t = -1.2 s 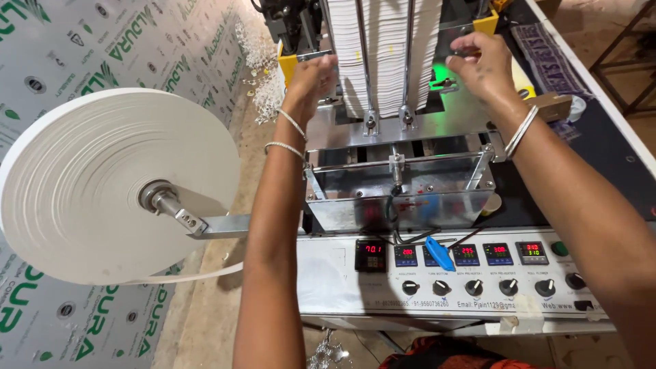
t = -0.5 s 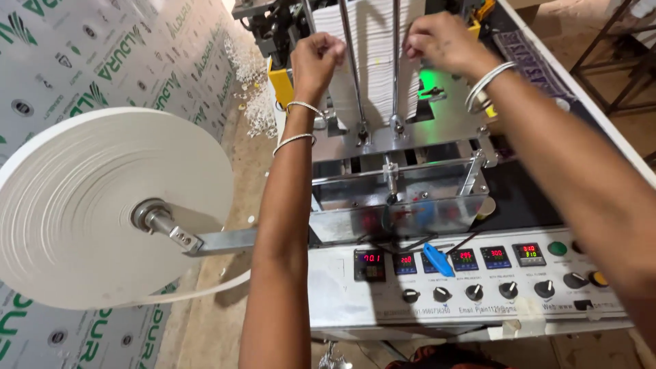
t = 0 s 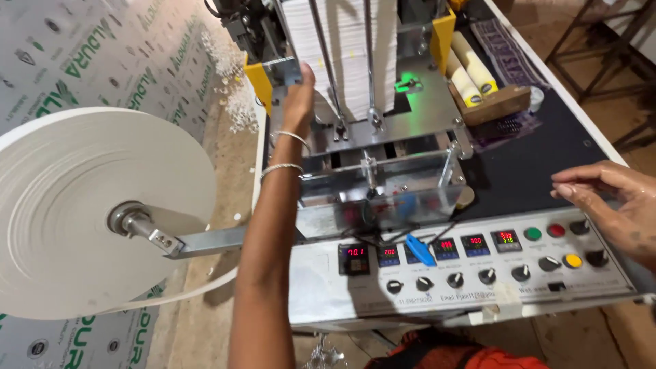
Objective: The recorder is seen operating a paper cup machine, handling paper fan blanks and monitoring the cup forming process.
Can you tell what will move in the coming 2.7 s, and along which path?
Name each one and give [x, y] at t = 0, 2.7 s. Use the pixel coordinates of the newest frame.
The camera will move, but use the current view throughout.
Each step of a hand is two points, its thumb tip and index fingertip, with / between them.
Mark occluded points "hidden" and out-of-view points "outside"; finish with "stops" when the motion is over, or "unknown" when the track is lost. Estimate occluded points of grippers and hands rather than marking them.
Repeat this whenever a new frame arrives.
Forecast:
left hand: [303, 62]/[310, 91] [552, 121]/[539, 121]
right hand: [560, 191]/[554, 181] [644, 106]/[635, 107]

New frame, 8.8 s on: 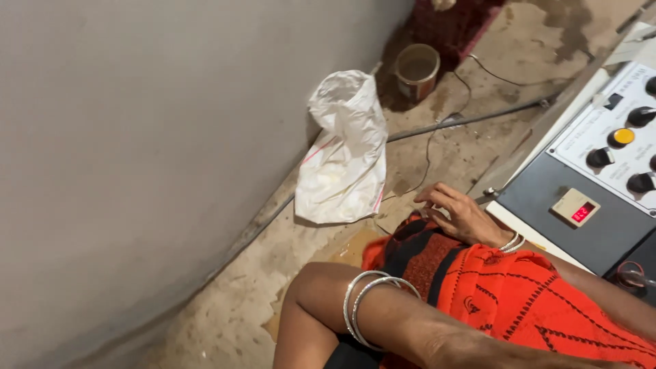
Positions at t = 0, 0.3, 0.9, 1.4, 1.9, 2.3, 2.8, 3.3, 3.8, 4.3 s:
right hand: [428, 214]/[418, 202] [419, 166]/[415, 152] [490, 56]/[489, 47] outside outside outside outside [438, 21]/[437, 23] outside outside

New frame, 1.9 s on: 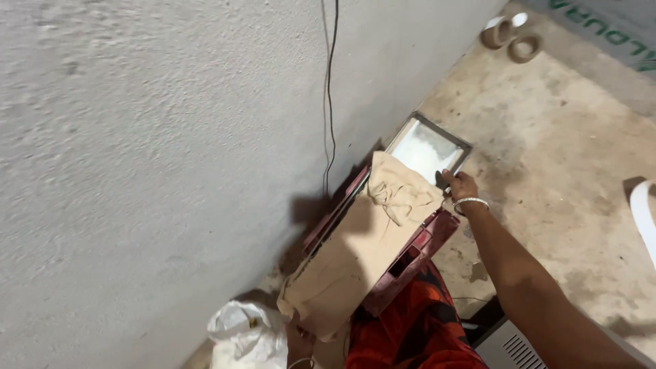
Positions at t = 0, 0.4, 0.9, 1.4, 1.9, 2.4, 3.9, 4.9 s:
long metal tray: [377, 220] [393, 194] [381, 195] [368, 222] stops
beige cloth: [359, 244] [359, 244] [359, 235] [346, 263] [340, 297] [337, 298] [328, 291] [325, 298]
thick stack of paper cup blanks: hidden hidden hidden [400, 201] [407, 203] [397, 219] [390, 223] [381, 220]
left hand: [295, 310]/[303, 312] [300, 289]/[303, 304] [299, 287]/[304, 292] [287, 296]/[265, 292] [406, 246]/[415, 232] [369, 258]/[376, 256] [361, 259]/[367, 249] [360, 255]/[374, 235]
right hand: [446, 175]/[451, 178] [465, 160]/[465, 164] [422, 190]/[437, 176] [352, 292]/[350, 292] [422, 181]/[424, 184] [409, 212]/[416, 203] [398, 211]/[376, 183] [377, 240]/[396, 192]

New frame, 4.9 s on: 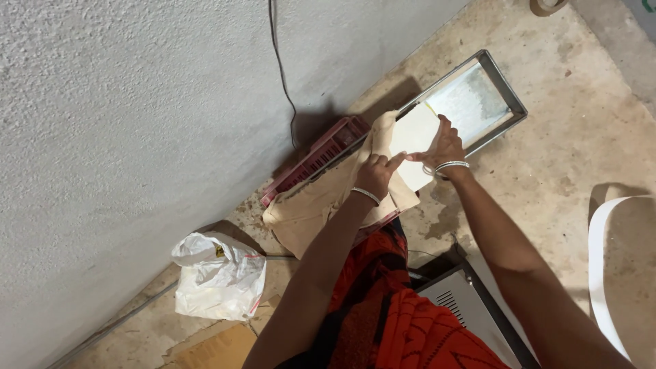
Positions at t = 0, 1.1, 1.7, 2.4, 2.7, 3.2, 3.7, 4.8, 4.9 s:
beige cloth: [338, 197] [337, 190] [307, 215] [617, 187] stops
thick stack of paper cup blanks: [417, 141] [424, 125] [417, 189] [289, 353] [319, 365] outside outside outside outside
left hand: [384, 171]/[405, 152] [417, 175]/[439, 156] [321, 238]/[320, 214] outside/[256, 337] outside/[269, 363] outside outside outside outside
right hand: [407, 161]/[443, 116] [414, 149]/[434, 106] [417, 197]/[425, 145] [287, 343]/[293, 323] outside/[320, 367] outside outside outside outside

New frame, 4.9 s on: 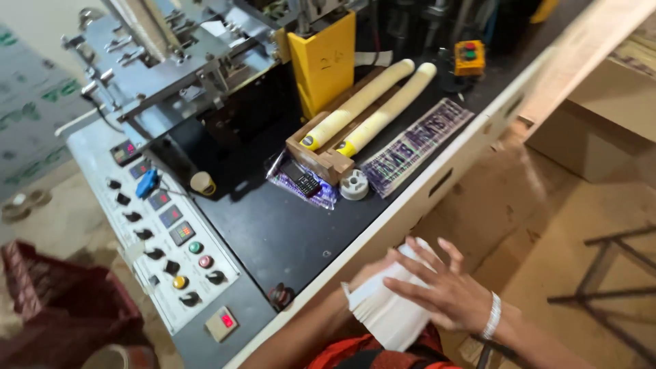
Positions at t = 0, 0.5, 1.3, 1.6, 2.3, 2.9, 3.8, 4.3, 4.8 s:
thick stack of paper cup blanks: [395, 299] [354, 239] [262, 208] [265, 215] [268, 218] [257, 182] [254, 185] [260, 185] [259, 179]
left hand: [394, 256]/[415, 259] [351, 217]/[319, 211] [273, 241]/[244, 188] [264, 241]/[255, 185] [267, 237]/[241, 188] [230, 185]/[237, 200] [204, 183]/[214, 201] [196, 190]/[209, 206] [221, 177]/[212, 185]
right hand: [423, 312]/[388, 283] [364, 229]/[349, 235] [280, 231]/[251, 195] [282, 235]/[255, 200] [293, 234]/[255, 202] [279, 133]/[275, 159] [285, 146]/[282, 163] [288, 145]/[284, 165] [277, 156]/[290, 140]

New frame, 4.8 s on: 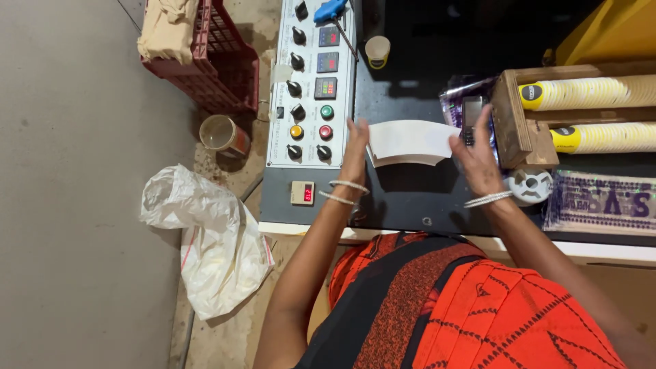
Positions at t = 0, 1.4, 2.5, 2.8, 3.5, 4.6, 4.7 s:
thick stack of paper cup blanks: [412, 141] [396, 148] stops
thin bundle of paper cup blanks: hidden [432, 245] [411, 214] [401, 199] stops
thin bundle of paper cup blanks: hidden hidden hidden hidden [382, 141] [432, 245] [428, 231]
left hand: [371, 128]/[357, 118] [412, 262]/[413, 232] [397, 223]/[391, 181] [362, 156]/[371, 123] [360, 165]/[363, 132] [412, 243]/[409, 240] [403, 228]/[405, 227]
right hand: [452, 142]/[483, 109] [449, 254]/[446, 223] [419, 222]/[425, 179] [401, 160]/[406, 120] [398, 162]/[402, 125] [447, 236]/[453, 237] [444, 227]/[449, 227]

